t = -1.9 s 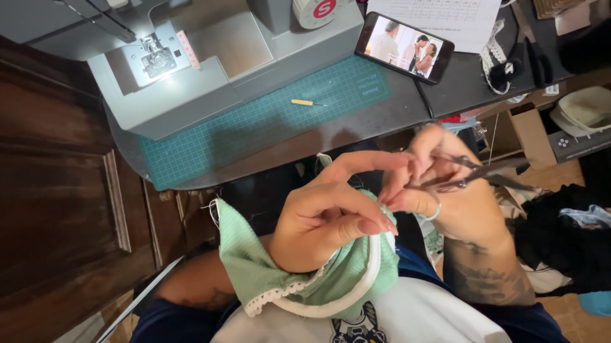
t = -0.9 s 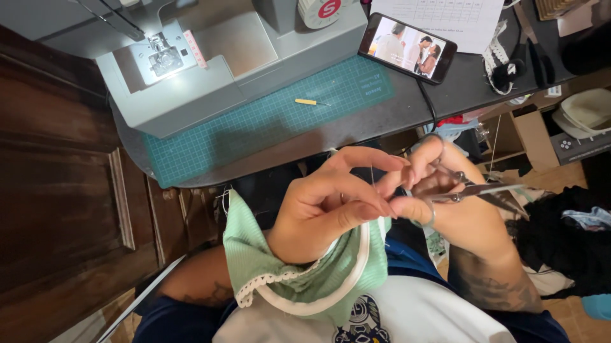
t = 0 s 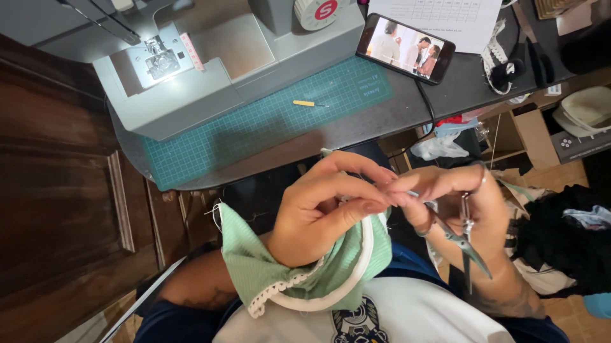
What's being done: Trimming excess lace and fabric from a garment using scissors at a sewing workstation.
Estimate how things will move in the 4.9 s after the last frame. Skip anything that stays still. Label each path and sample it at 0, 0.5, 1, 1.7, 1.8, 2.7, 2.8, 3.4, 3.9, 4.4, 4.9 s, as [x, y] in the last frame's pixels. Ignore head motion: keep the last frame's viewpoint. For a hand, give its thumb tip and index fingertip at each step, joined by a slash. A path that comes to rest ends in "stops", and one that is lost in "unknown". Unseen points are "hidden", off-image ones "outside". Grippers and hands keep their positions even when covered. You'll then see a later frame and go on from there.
mint green garment with white lace trim: [329, 270] [330, 272] [308, 256] [312, 276] [312, 276] [315, 278] [314, 278] [287, 287] [333, 239] [314, 290] [310, 295]
small silver scissors: [463, 243] [493, 247] [443, 198] [421, 213] [420, 212] [426, 211] [440, 201] [460, 237] [504, 207] [432, 230] [439, 230]
left hand: [378, 203]/[385, 204] [390, 219]/[398, 214] [366, 201]/[390, 180] [384, 232]/[403, 197] [383, 233]/[403, 196] [388, 235]/[409, 199] [387, 236]/[405, 189] [401, 238]/[412, 180] [380, 231]/[403, 177] [381, 244]/[407, 168] [385, 264]/[425, 184]
right hand: [405, 204]/[431, 196] [431, 193]/[456, 192] [403, 219]/[424, 188] [400, 235]/[458, 206] [400, 235]/[466, 210] [414, 226]/[484, 210] [419, 224]/[494, 209] [406, 240]/[440, 210] [440, 192]/[485, 186] [412, 256]/[472, 217] [425, 243]/[482, 204]

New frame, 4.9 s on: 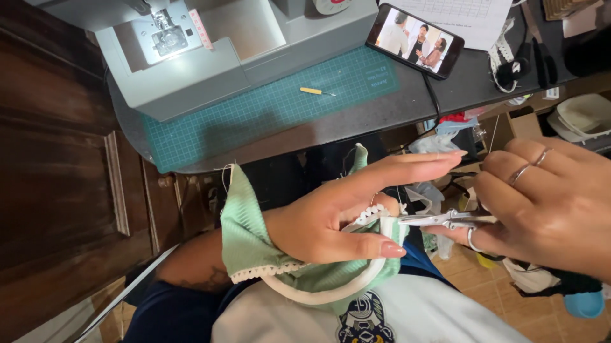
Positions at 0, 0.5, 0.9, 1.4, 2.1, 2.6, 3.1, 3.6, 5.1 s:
mint green garment with white lace trim: [325, 276] [323, 277] [325, 279] [325, 279] [368, 227] [356, 174] [401, 159] stops
small silver scissors: [449, 219] [450, 219] [450, 221] [456, 216] [435, 243] [437, 243] [454, 230] [449, 221] [441, 205]
left hand: [402, 247]/[447, 168] [402, 251]/[446, 174] [405, 253]/[450, 178] [406, 254]/[450, 178] [410, 226]/[443, 151] [403, 222]/[429, 199] [404, 243]/[427, 240] [416, 240]/[429, 245] [402, 227]/[418, 237]
right hand: [434, 232]/[493, 195] [448, 232]/[497, 195] [452, 229]/[488, 189] [446, 229]/[500, 193] [401, 271]/[460, 254] [398, 257]/[485, 256] [426, 238]/[513, 238] [431, 246]/[529, 243] [420, 222]/[517, 233]

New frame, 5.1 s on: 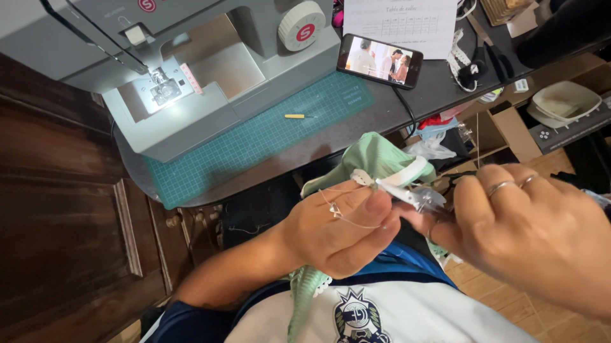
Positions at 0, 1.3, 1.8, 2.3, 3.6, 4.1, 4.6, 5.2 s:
mint green garment with white lace trim: [370, 162] [378, 198] [375, 188] [389, 158] [363, 128] [388, 128] [383, 123] [438, 143]
small silver scissors: [420, 199] [503, 164] [492, 159] [490, 245] [463, 250] [467, 185] [466, 175] [470, 161]
left hand: [386, 223]/[394, 225] [377, 206]/[372, 193] [384, 196]/[383, 199] [354, 154]/[380, 138] [420, 121]/[406, 123] [445, 115]/[433, 126] [439, 108]/[430, 112] [414, 144]/[424, 106]
right hand: [405, 218]/[490, 213] [422, 175]/[455, 145] [414, 172]/[444, 141] [422, 205]/[480, 198] [416, 277]/[433, 251] [432, 172]/[493, 198] [447, 158]/[501, 188] [435, 171]/[509, 176]

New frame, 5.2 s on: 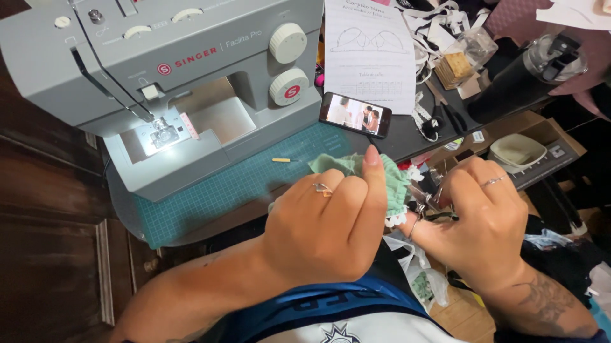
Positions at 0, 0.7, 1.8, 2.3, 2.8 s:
mint green garment with white lace trim: [387, 181] [389, 198] [391, 192] [394, 192] [398, 193]
small silver scissors: [424, 198] [429, 193] [475, 223] [430, 218] [426, 219]
left hand: [368, 181]/[376, 153] [367, 183]/[376, 162] [366, 183]/[378, 156] [373, 184]/[388, 152] [381, 186]/[397, 157]
right hand: [396, 207]/[456, 211] [394, 199]/[462, 207] [412, 215]/[462, 203] [390, 235]/[454, 210] [394, 230]/[464, 211]

